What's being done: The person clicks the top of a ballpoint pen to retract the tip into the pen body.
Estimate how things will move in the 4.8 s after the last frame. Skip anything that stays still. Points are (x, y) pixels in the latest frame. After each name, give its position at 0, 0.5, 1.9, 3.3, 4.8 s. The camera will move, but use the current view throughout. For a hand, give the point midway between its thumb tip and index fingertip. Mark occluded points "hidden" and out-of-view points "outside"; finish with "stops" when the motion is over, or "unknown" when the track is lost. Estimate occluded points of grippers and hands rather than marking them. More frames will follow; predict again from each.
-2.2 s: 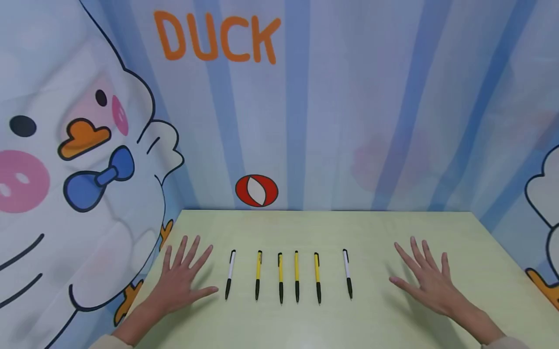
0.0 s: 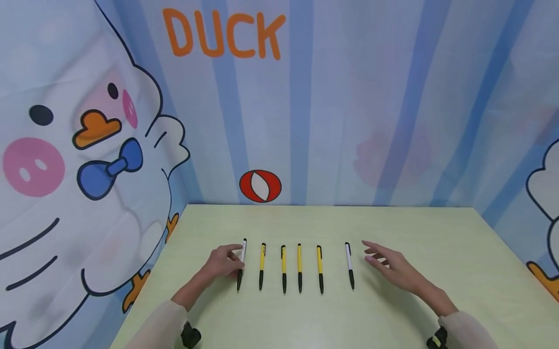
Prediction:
white ballpoint pen with black grip: (242, 265) (258, 254) (313, 261) (297, 261) (238, 267)
left hand: (245, 250) (260, 240) (311, 244) (296, 246) (243, 255)
right hand: (356, 244) (347, 235) (310, 244) (330, 239) (359, 246)

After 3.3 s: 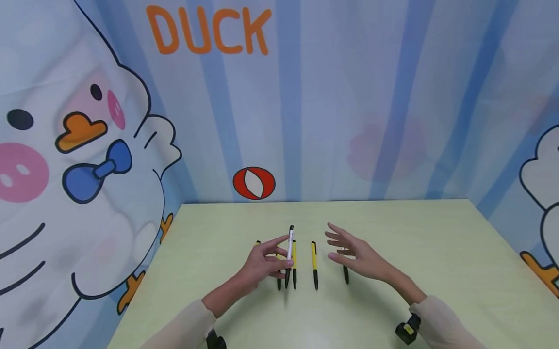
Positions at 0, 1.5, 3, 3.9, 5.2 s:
white ballpoint pen with black grip: (289, 257) (229, 264) (229, 257) stops
yellow ballpoint pen with black grip: (258, 243) (258, 243) (258, 264) (263, 265) (302, 266)
left hand: (290, 242) (238, 252) (264, 252) (276, 247) (307, 244)
right hand: (323, 234) (352, 239) (350, 239) (336, 238) (305, 243)

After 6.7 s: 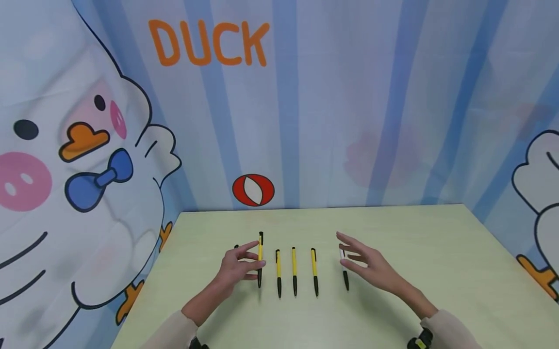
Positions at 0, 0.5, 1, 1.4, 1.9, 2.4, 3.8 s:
yellow ballpoint pen with black grip: (279, 273) (279, 273) (279, 273) (279, 273) (276, 269) (275, 267) (304, 262)
left hand: (263, 245) (258, 248) (258, 250) (267, 247) (282, 255) (279, 253) (307, 247)
right hand: (334, 241) (340, 245) (345, 249) (345, 250) (347, 251) (347, 252) (307, 247)

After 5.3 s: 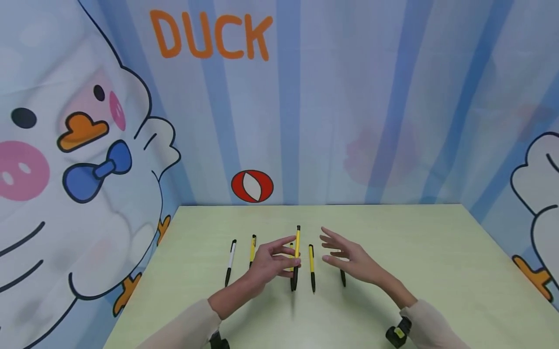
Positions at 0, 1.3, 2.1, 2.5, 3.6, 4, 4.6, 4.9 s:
yellow ballpoint pen with black grip: (296, 259) (264, 250) (269, 256) (270, 244) stops
yellow ballpoint pen with black grip: (292, 275) (292, 275) (292, 275) (292, 275) (296, 263) (291, 263) (285, 267) (291, 268)
left hand: (297, 242) (268, 238) (273, 246) (274, 239) (294, 248) stops
right hand: (318, 237) (351, 240) (355, 243) (360, 243) (364, 247) (361, 246) (342, 244) (324, 242)

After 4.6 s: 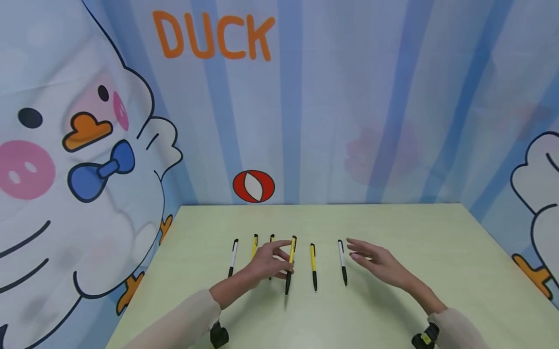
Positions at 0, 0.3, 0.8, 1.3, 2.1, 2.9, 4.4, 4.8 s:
yellow ballpoint pen with black grip: (290, 265) (296, 265) (307, 271) (305, 271) (300, 272) (296, 270) (302, 256) (300, 244)
left hand: (292, 248) (296, 247) (307, 251) (305, 250) (299, 253) (293, 254) (298, 244) (305, 243)
right hand: (343, 243) (325, 241) (306, 248) (303, 251) (319, 253) (354, 256) (362, 256) (362, 251)

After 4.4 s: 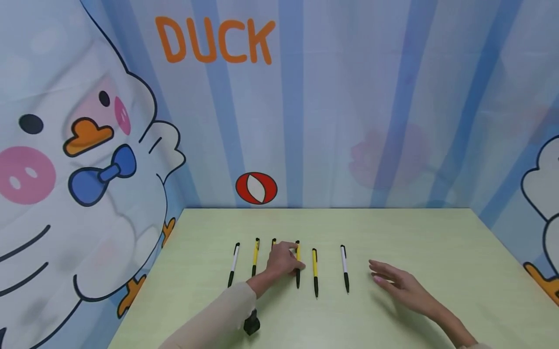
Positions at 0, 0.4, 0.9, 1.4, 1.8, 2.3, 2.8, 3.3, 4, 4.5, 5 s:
yellow ballpoint pen with black grip: (298, 265) (290, 254) stops
yellow ballpoint pen with black grip: (315, 272) (315, 272) (317, 274) (319, 273) (316, 270) (302, 272) (301, 274) (311, 276) (311, 273) (312, 271) (301, 275)
left hand: (299, 249) (306, 247) (317, 259) (317, 259) (315, 256) (301, 255) (300, 256) (308, 257) (309, 255) (310, 253) (301, 258)
right hand: (364, 262) (364, 257) (367, 252) (368, 253) (367, 254) (358, 252) (338, 253) (311, 255) (307, 256) (313, 252) (331, 249)

